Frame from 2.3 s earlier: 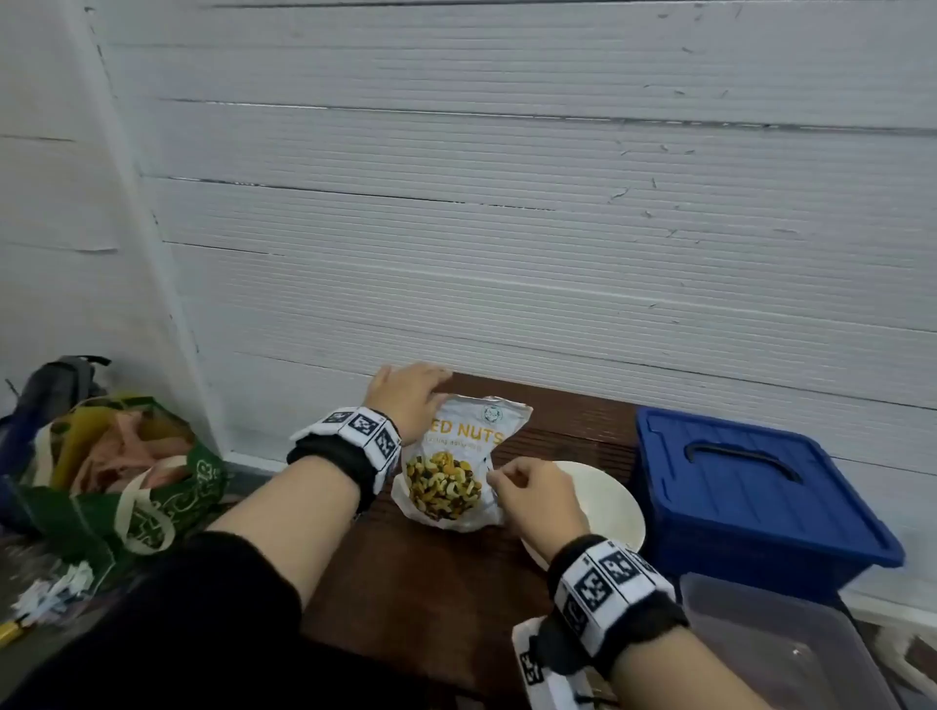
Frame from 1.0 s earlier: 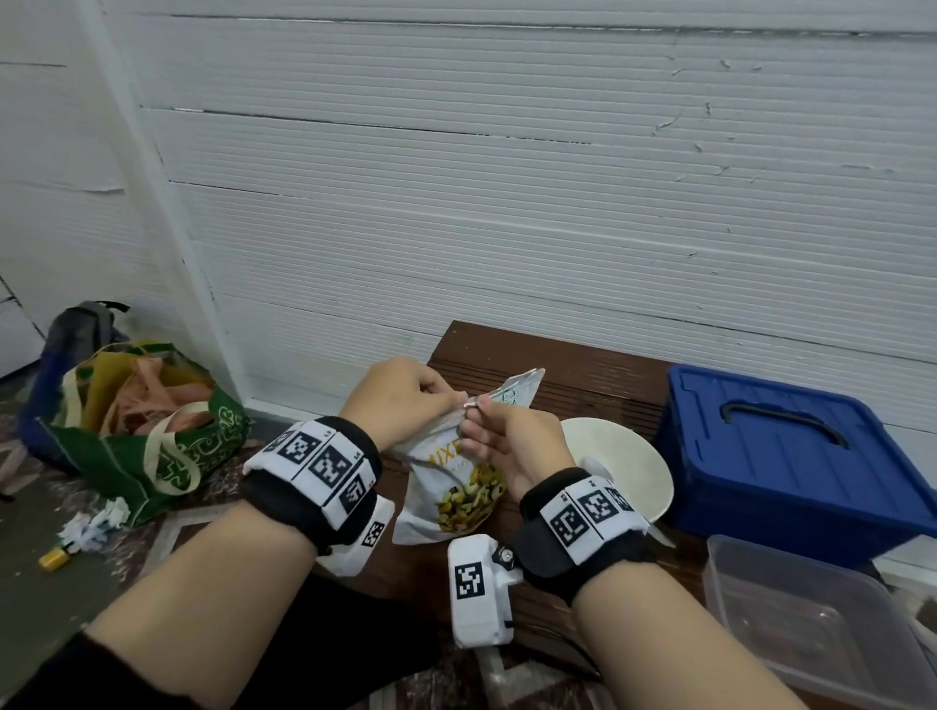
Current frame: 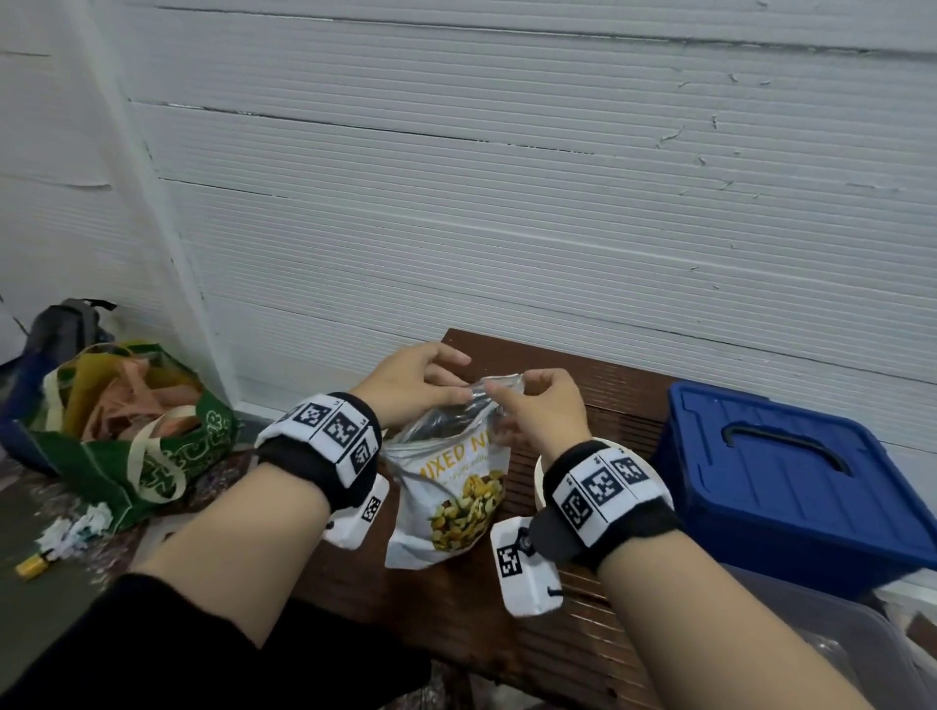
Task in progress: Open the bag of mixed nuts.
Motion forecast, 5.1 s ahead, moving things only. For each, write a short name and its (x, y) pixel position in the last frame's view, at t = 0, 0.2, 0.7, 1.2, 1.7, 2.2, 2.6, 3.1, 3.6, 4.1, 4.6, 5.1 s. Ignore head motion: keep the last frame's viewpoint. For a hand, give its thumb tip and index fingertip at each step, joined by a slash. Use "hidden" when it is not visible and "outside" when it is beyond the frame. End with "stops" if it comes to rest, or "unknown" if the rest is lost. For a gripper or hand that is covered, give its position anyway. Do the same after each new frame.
left hand: (470, 401)/(470, 370) (449, 388)/(457, 362) (462, 380)/(459, 366) (451, 397)/(462, 385) (376, 415)/(381, 394) (396, 407)/(399, 407) (385, 440)/(376, 417) (383, 423)/(376, 425) (380, 421)/(370, 418) (386, 437)/(377, 429) (391, 429)/(394, 426) (407, 440)/(375, 420)
right hand: (483, 387)/(516, 381) (510, 404)/(521, 373) (489, 382)/(504, 362) (492, 371)/(503, 393) (497, 403)/(515, 395) (504, 426)/(519, 402) (508, 468)/(507, 443) (493, 427)/(516, 425) (498, 455)/(517, 432) (508, 459)/(498, 438) (507, 454)/(501, 432) (487, 457)/(505, 421)

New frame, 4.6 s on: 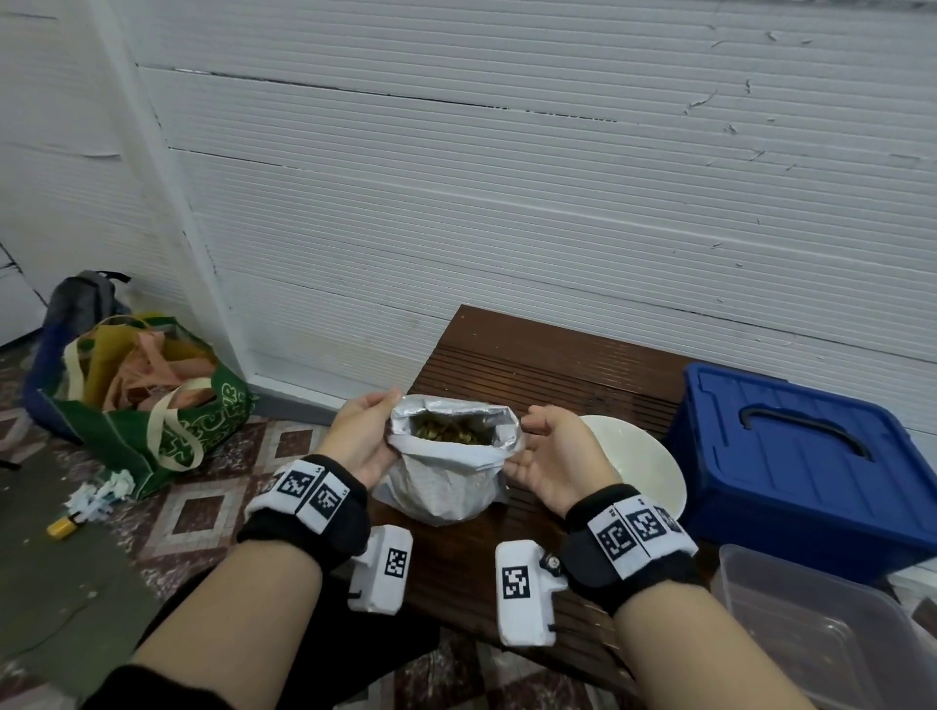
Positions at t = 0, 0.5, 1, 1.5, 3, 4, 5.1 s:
foil bag of mixed nuts: (449, 460) (456, 455) (469, 450) (471, 454) (477, 469) (490, 484) (488, 481)
left hand: (403, 404)/(405, 402) (419, 416)/(387, 396) (432, 406)/(417, 392) (448, 413)/(430, 415) (444, 410)/(444, 411) (471, 432)/(466, 447) (481, 438)/(479, 391)
right hand: (519, 432)/(513, 410) (499, 435)/(517, 398) (488, 409)/(519, 404) (493, 379)/(521, 366) (521, 406)/(532, 394) (529, 436)/(518, 436) (522, 440)/(523, 390)

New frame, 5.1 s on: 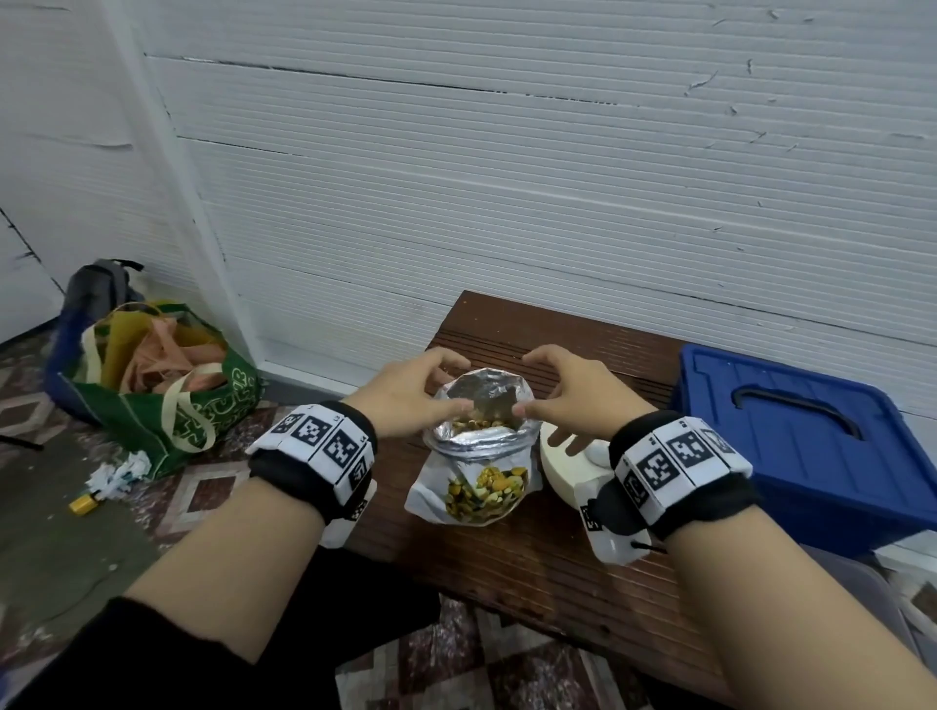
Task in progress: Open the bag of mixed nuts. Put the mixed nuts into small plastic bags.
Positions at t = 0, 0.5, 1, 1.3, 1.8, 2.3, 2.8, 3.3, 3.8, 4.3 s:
foil bag of mixed nuts: (480, 454) (476, 463) (477, 473) (485, 474) (470, 453) (471, 450) (472, 454) stops
white bowl: (586, 463) (586, 463) (586, 463) (586, 463) (586, 463) (603, 472) (602, 547) (591, 565) stops
metal spoon: hidden hidden hidden hidden hidden (594, 520) (594, 520) (614, 561) (625, 440) (524, 412)
left hand: (474, 413)/(473, 369) (458, 423)/(463, 384) (480, 459)/(478, 391) (481, 432)/(473, 394) (435, 397)/(459, 368) (451, 394)/(452, 362) (448, 394)/(443, 367) (448, 394)/(445, 373) (450, 390)/(447, 375) (455, 393)/(460, 378)
right hand: (513, 415)/(516, 368) (502, 399)/(494, 387) (483, 448)/(493, 419) (510, 459)/(490, 414) (499, 401)/(502, 380) (563, 489)/(566, 489) (529, 528)/(546, 512) (627, 565)/(624, 527) (662, 383)/(647, 389) (526, 376)/(519, 375)

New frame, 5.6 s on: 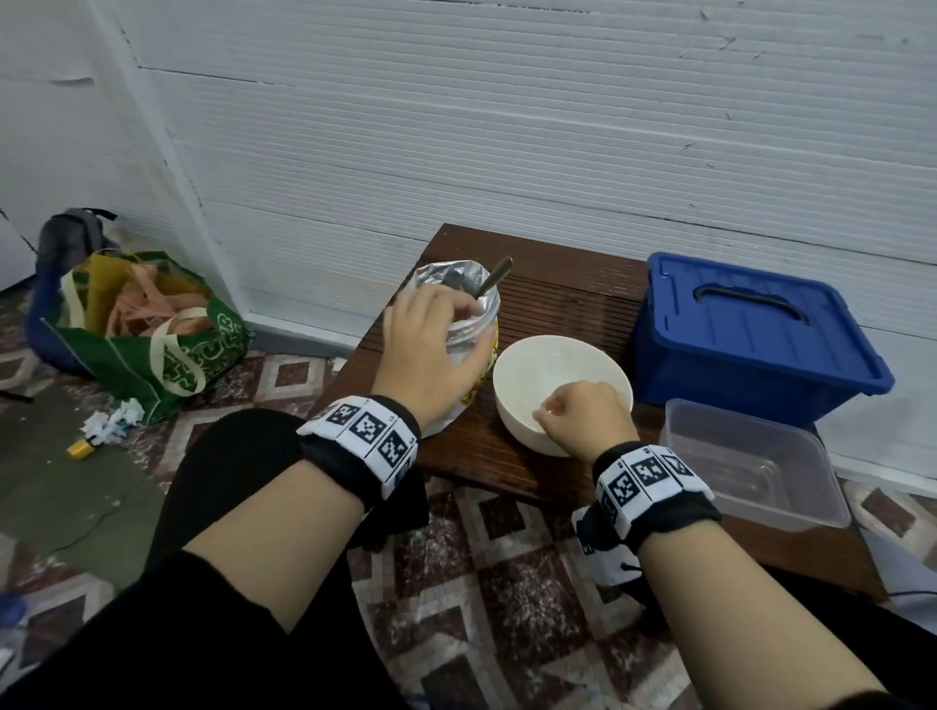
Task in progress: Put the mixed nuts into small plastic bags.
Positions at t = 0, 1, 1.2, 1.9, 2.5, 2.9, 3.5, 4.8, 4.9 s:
metal spoon: (488, 284) (488, 284) (488, 284) (488, 284) (488, 284) (488, 284) (488, 284) (501, 292) (508, 289)
clear plastic container: (751, 464) (751, 464) (751, 464) (751, 464) (729, 456) (723, 444) stops
small clear plastic bag: hidden (577, 367) (582, 369) (574, 369) (569, 370) (566, 373) (561, 336) (421, 279) (422, 278)
left hand: (490, 332)/(475, 320) (555, 408)/(554, 333) (561, 428)/(577, 348) (581, 412)/(567, 363) (579, 412)/(567, 350) (582, 407)/(570, 361) (585, 376)/(569, 326) (456, 302)/(440, 270) (458, 299)/(442, 268)
right hand: (538, 409)/(544, 411) (571, 389)/(570, 373) (566, 382)/(584, 364) (593, 350)/(587, 369) (637, 419)/(638, 434) (647, 375)/(640, 378) (607, 292)/(585, 313) (531, 251)/(504, 282) (547, 249)/(514, 276)

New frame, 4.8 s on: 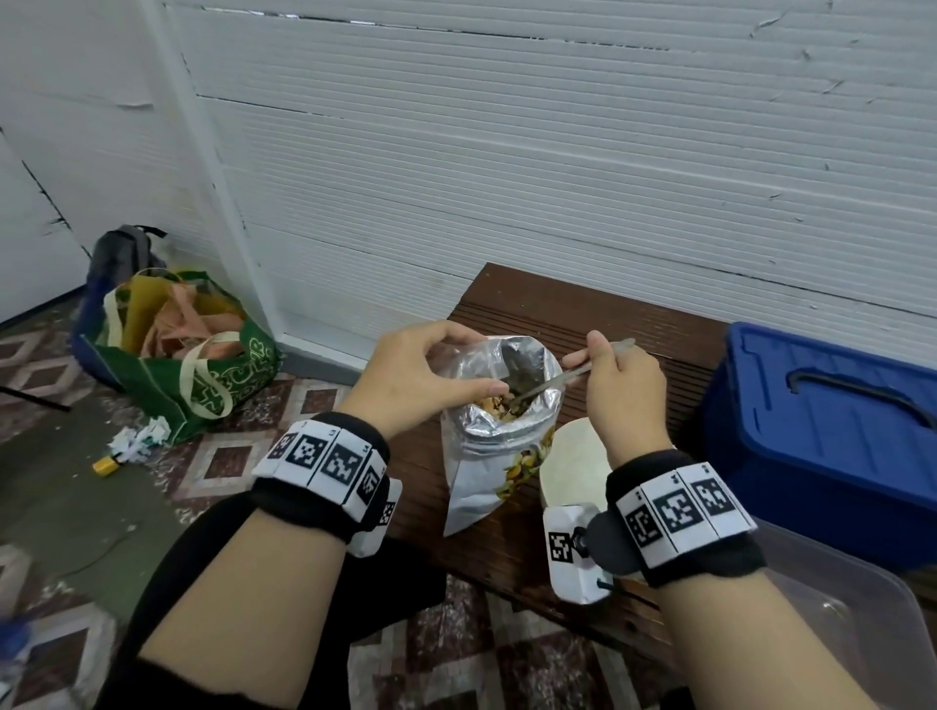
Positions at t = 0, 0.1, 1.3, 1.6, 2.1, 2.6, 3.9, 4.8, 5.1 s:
metal spoon: (558, 379) (567, 378) (544, 320) (592, 307) (538, 357) (563, 366) (580, 288) (551, 370) (563, 365)
small clear plastic bag: (466, 363) (467, 363) (471, 356) (466, 347) (470, 353) (468, 353) (454, 339) stops
left hand: (505, 396)/(488, 351) (509, 394)/(491, 351) (512, 379)/(490, 351) (496, 361)/(474, 343) (501, 369)/(481, 350) (497, 370)/(477, 352) (487, 350)/(470, 338) stops
right hand: (598, 334)/(562, 368) (618, 333)/(576, 364) (581, 273)/(545, 306) (674, 263)/(631, 290) (532, 342)/(520, 375) (616, 312)/(574, 348) (654, 238)/(613, 271) (563, 326)/(540, 368) (619, 303)/(581, 343)

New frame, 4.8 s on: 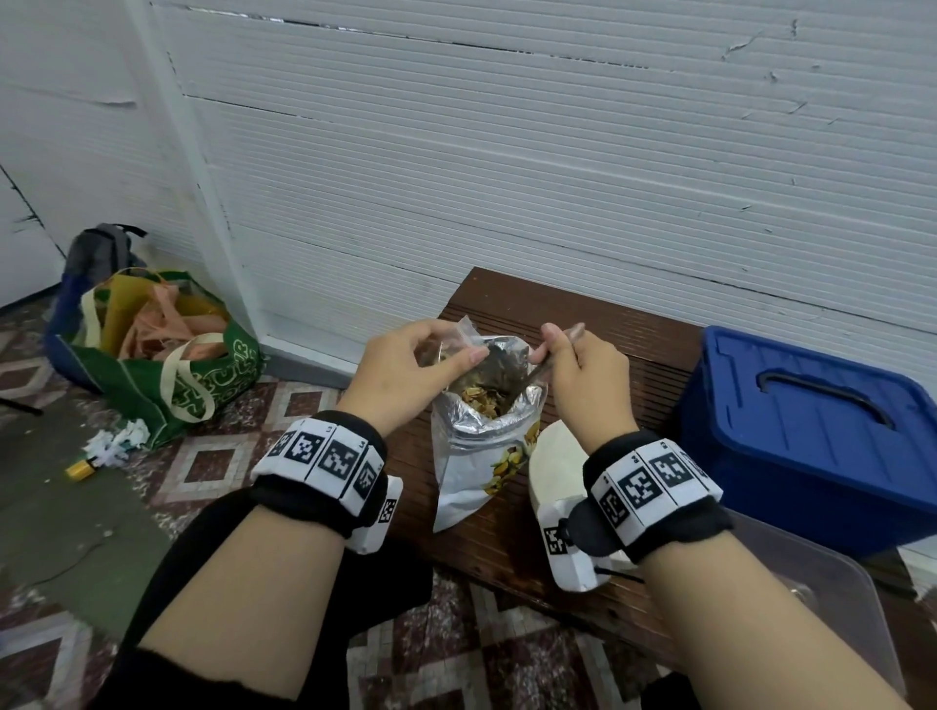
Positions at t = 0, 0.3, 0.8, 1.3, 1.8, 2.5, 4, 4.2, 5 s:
metal spoon: (539, 369) (550, 364) (575, 320) (533, 301) (563, 324) (536, 366) stops
small clear plastic bag: (455, 347) (449, 344) (452, 355) (461, 348) (446, 333) (532, 341) (725, 563) (722, 579) (722, 579)
left hand: (482, 353)/(469, 342) (479, 351)/(464, 341) (491, 375)/(476, 352) (504, 368)/(486, 333) (471, 335)/(452, 323) (549, 357)/(536, 320) (624, 517)/(620, 462) (641, 541)/(641, 485) (649, 462)/(660, 471)
right hand: (550, 326)/(528, 367) (602, 305)/(567, 343) (651, 259)/(607, 294) (572, 245)/(540, 282) (620, 265)/(585, 294) (621, 304)/(616, 323) (743, 487)/(737, 529) (742, 473)/(730, 484) (668, 482)/(666, 455)

